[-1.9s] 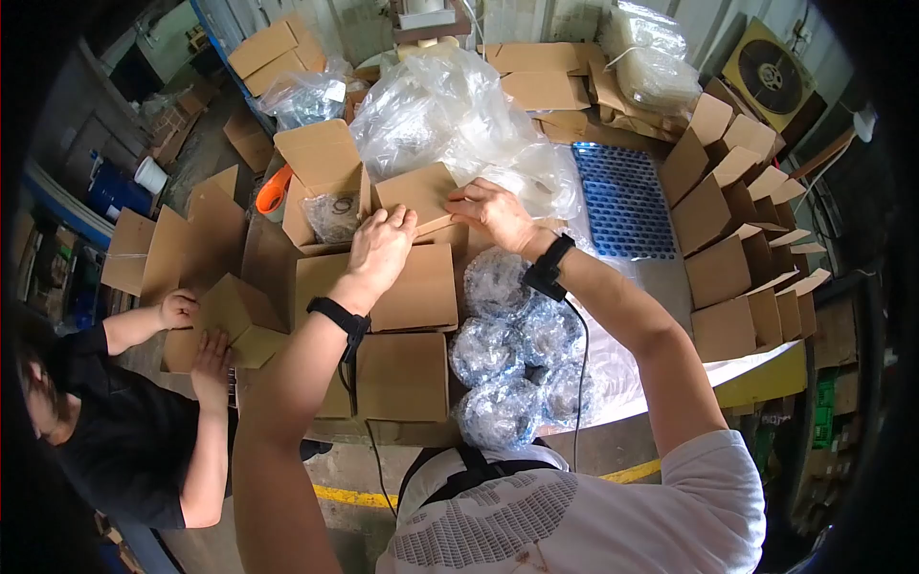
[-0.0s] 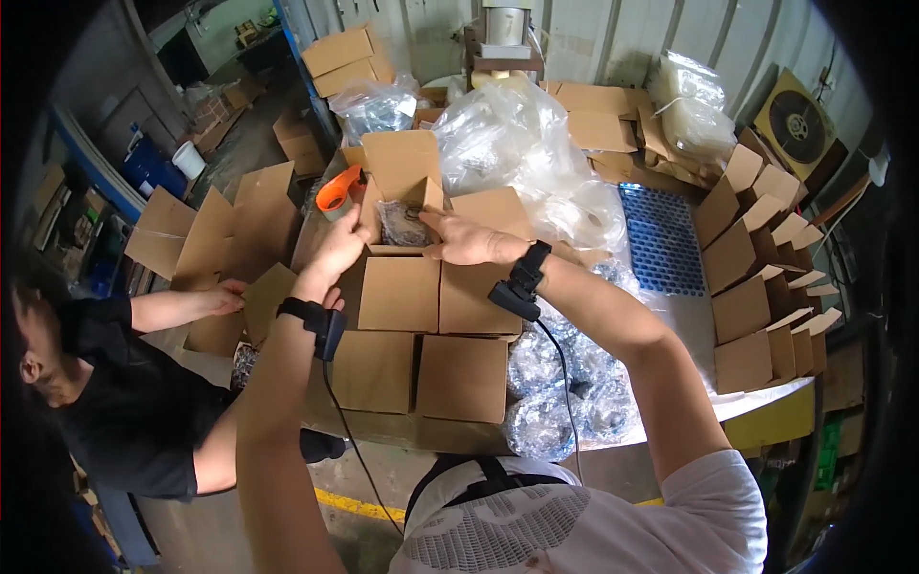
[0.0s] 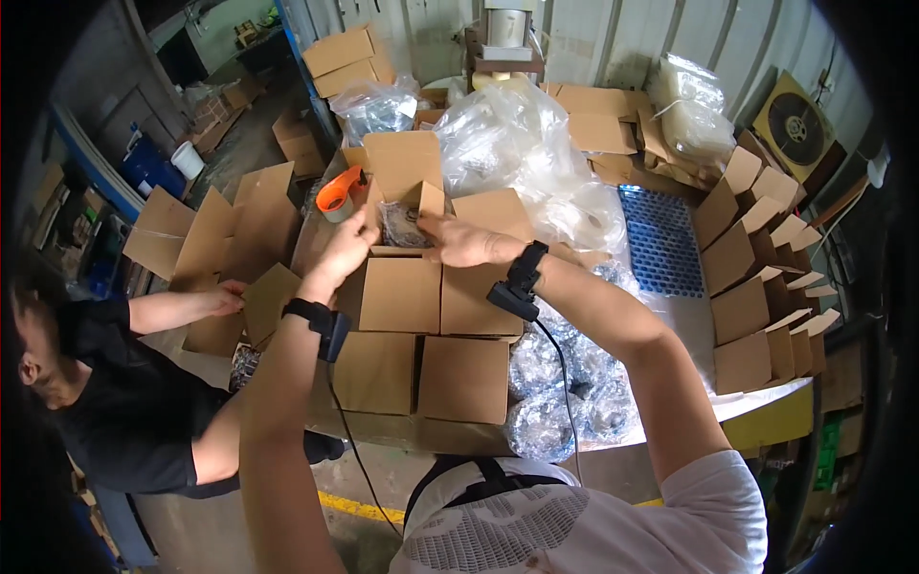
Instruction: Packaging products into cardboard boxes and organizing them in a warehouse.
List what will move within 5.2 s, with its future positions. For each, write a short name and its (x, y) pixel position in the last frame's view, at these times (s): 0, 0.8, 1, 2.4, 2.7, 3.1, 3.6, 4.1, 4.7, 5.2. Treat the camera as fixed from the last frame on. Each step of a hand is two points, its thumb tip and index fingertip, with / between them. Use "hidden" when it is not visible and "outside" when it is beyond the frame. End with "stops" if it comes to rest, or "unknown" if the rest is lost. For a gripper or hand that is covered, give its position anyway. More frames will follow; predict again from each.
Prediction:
left hand: (375, 229)/(363, 204) (433, 258)/(426, 226) (391, 222)/(395, 225) (392, 214)/(391, 184) (386, 194)/(400, 176) (382, 195)/(397, 176) (389, 245)/(392, 226) (389, 243)/(395, 227) (395, 266)/(398, 230) (382, 235)/(379, 225)
right hand: (425, 252)/(421, 217) (427, 203)/(428, 191) (419, 230)/(423, 216) (426, 217)/(427, 197) (435, 198)/(415, 172) (406, 196)/(408, 180) (426, 245)/(427, 224) (445, 244)/(446, 241) (453, 239)/(451, 232) (412, 253)/(410, 248)

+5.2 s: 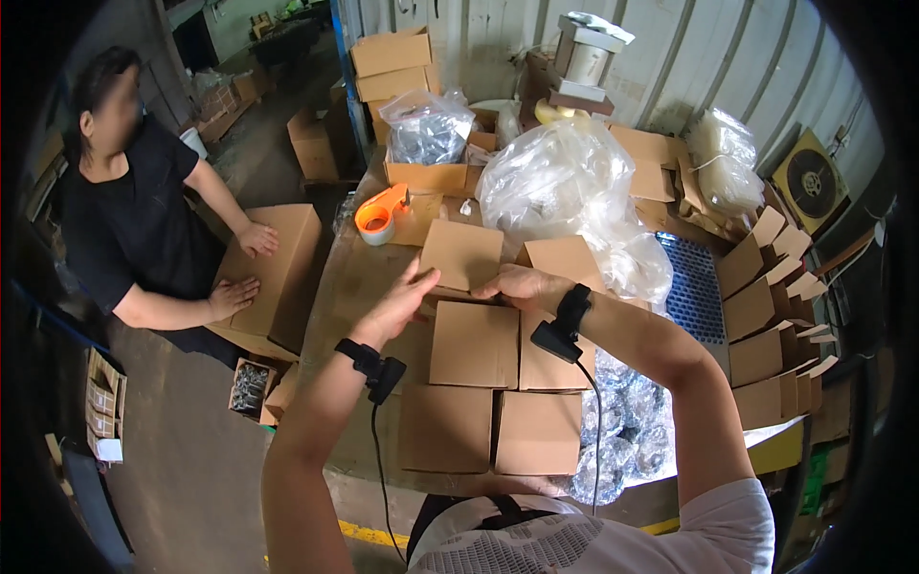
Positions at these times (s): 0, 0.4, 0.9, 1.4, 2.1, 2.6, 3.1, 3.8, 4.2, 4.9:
small packed cardboard box: (461, 258) (380, 265) (381, 248) (378, 235) stops
small packed cardboard box: (475, 344) (475, 344) (475, 344) (475, 344) (467, 334) (455, 340) (354, 306) (359, 301) stops
small packed cardboard box: (447, 429) (447, 429) (447, 429) (447, 429) (438, 412) (435, 421) (329, 379) stops
left hand: (441, 271)/(427, 256) (373, 282)/(335, 246) (401, 267)/(394, 225) (451, 391)/(420, 317) (474, 463)/(437, 442) (444, 450)/(447, 435) (332, 406)/(347, 394) (447, 374)/(448, 357) (422, 311)/(406, 297) (400, 344)/(399, 337)
right hand: (472, 293)/(463, 285) (423, 306)/(411, 286) (609, 348)/(604, 332) (610, 446)/(611, 423) (477, 352)/(473, 286) (444, 330)/(456, 292) (378, 306)/(370, 263) (541, 381)/(528, 347) (560, 491)/(554, 447) (543, 474)/(534, 435)

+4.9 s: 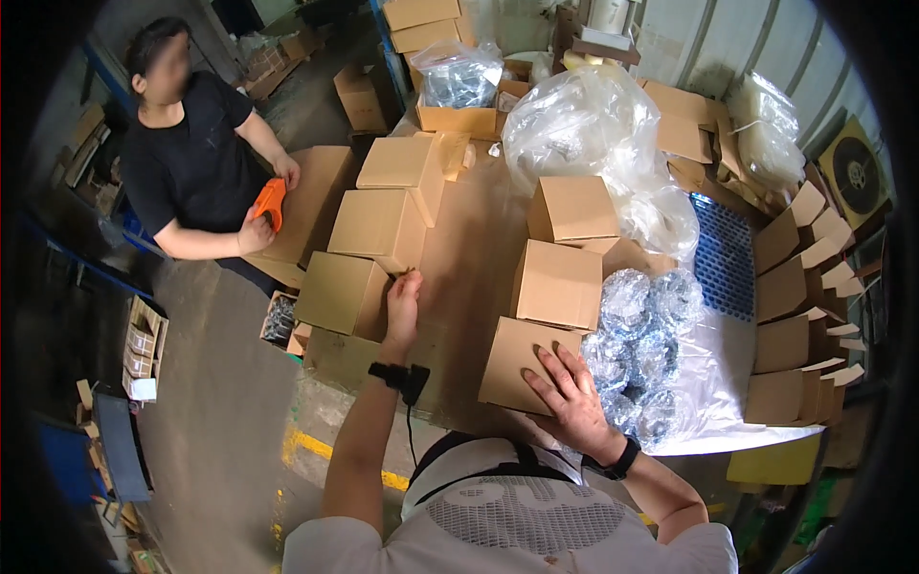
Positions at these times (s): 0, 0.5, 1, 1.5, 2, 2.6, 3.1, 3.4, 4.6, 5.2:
small packed cardboard box: (573, 211) (573, 211) (573, 211) (573, 211) (573, 211) (573, 211) (573, 211) (573, 211) (478, 176) (454, 174)
small packed cardboard box: (557, 284) (557, 284) (557, 284) (557, 284) (554, 283) (503, 260) (449, 243) stops
small packed cardboard box: (530, 367) (529, 364) (436, 336) (411, 317) stops
left hand: (414, 275)/(416, 270) (451, 327)/(463, 317) (371, 349)/(395, 329) (371, 344)/(375, 331) (535, 331)/(516, 314) (523, 300)/(477, 291) (509, 286)/(469, 271) (521, 301)/(504, 282) (521, 378)/(527, 368) (301, 366)/(309, 358)
right hand: (533, 420)/(525, 374) (547, 415)/(583, 359) (462, 400)/(480, 334) (463, 384)/(461, 321) (572, 291)/(586, 266) (510, 279)/(537, 255) (460, 258)/(484, 236) (505, 241)/(507, 227) (488, 191)/(512, 179) (471, 189)/(489, 188)

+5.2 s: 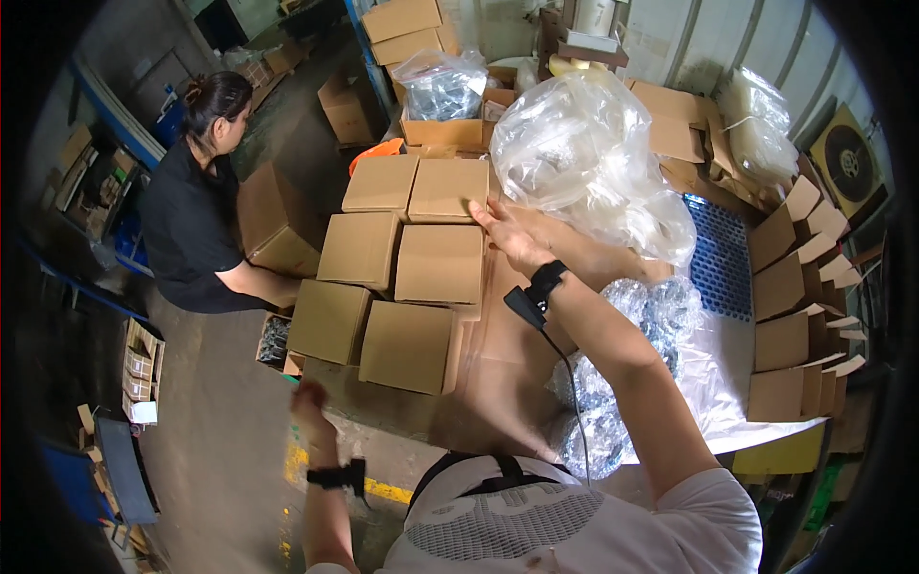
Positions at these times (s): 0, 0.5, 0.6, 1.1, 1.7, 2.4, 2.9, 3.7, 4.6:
small packed cardboard box: (408, 347) (408, 347) (408, 347) (411, 347) (411, 347) (412, 355) (412, 355) (413, 336) (438, 363)
left hand: (303, 390)/(310, 381) (301, 263)/(330, 273) (306, 271)/(343, 290) (318, 272)/(353, 284) (317, 272)/(347, 281) (356, 195)/(371, 202) (354, 187)/(365, 178) (420, 411)/(416, 361) (424, 392)/(435, 363)
right hand: (468, 207)/(487, 203) (503, 252)/(483, 245) (507, 277)/(491, 267) (495, 293)/(472, 280) (488, 295)/(470, 286) (492, 221)/(503, 213) (490, 221)/(493, 214) (435, 344)/(463, 313) (458, 482)/(465, 460)

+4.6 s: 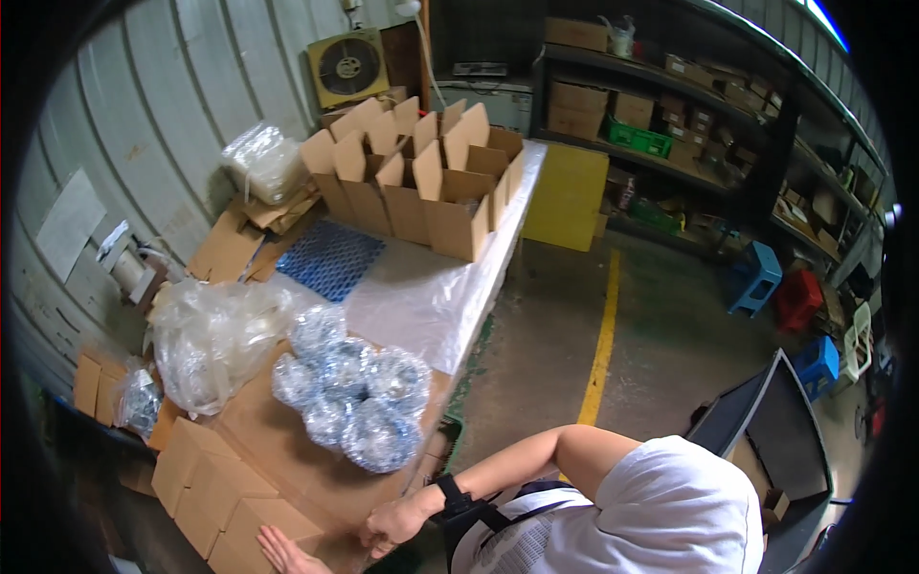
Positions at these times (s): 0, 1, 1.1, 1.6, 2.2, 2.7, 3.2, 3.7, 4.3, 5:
empty open cardboard box: hidden outside outside outside outside outside outside outside (747, 531) (732, 537)
left hand: (292, 546)/(273, 529) (568, 482)/(568, 460) (575, 477)/(580, 456) (556, 518)/(562, 501) (681, 507)/(684, 491) (711, 528)/(718, 517) (722, 551)/(725, 541) (736, 564)/(733, 556) (756, 532)/(739, 528) (723, 545)/(714, 544)
right hand: (378, 557)/(370, 544) (623, 476)/(632, 472) (628, 489)/(636, 484) (638, 538)/(641, 529) (739, 534)/(736, 535) outside outside outside (735, 563)/(733, 563) (759, 545)/(761, 541)

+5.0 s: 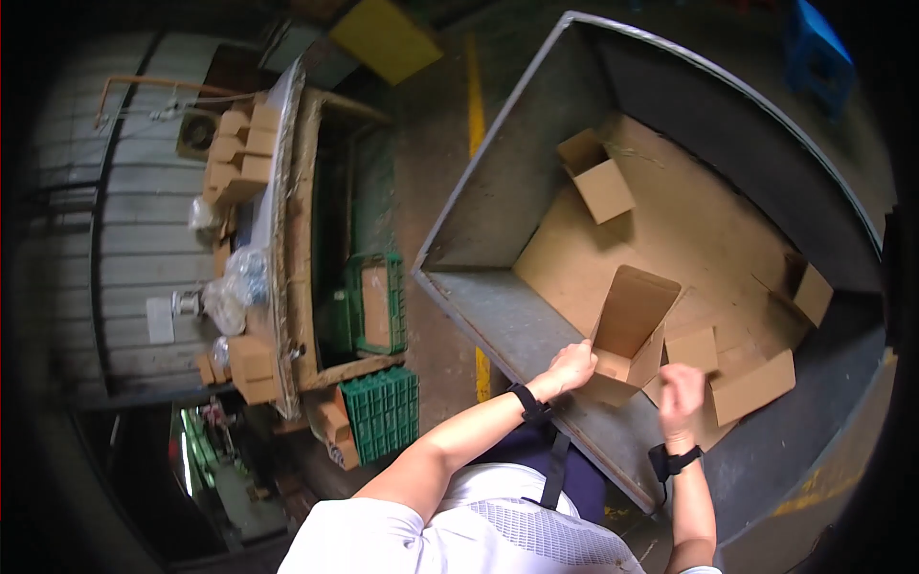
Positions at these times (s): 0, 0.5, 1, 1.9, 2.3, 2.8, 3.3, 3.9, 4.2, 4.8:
empty open cardboard box: (626, 342) (593, 316) (579, 318) (586, 309) (592, 314) (529, 306) (520, 317) (532, 348) (504, 339) (383, 403)
empty open cardboard box: (692, 352) (688, 342) (680, 337) (669, 343) (666, 324) (640, 323) (587, 300) (590, 355) (582, 331) (412, 369)
empty open cardboard box: (752, 387) (752, 387) (752, 387) (752, 387) (752, 387) (752, 387) (752, 387) (721, 401) (695, 393) (622, 340)
left hand: (584, 356)/(581, 349) (554, 344)/(553, 332) (543, 354)/(541, 352) (546, 333)/(547, 328) (563, 339)/(557, 326) (589, 334)/(587, 341) (541, 331)/(534, 313) (547, 362)/(544, 359) (529, 364)/(526, 351) (401, 411)/(405, 407)
right hand: (667, 381)/(665, 372) (694, 349)/(717, 325) (652, 358)/(657, 356) (619, 359)/(625, 364) (619, 351)/(628, 356) (579, 374)/(589, 369) (729, 357)/(746, 345) (743, 373)/(742, 373) (701, 378)/(700, 381) (656, 378)/(641, 363)

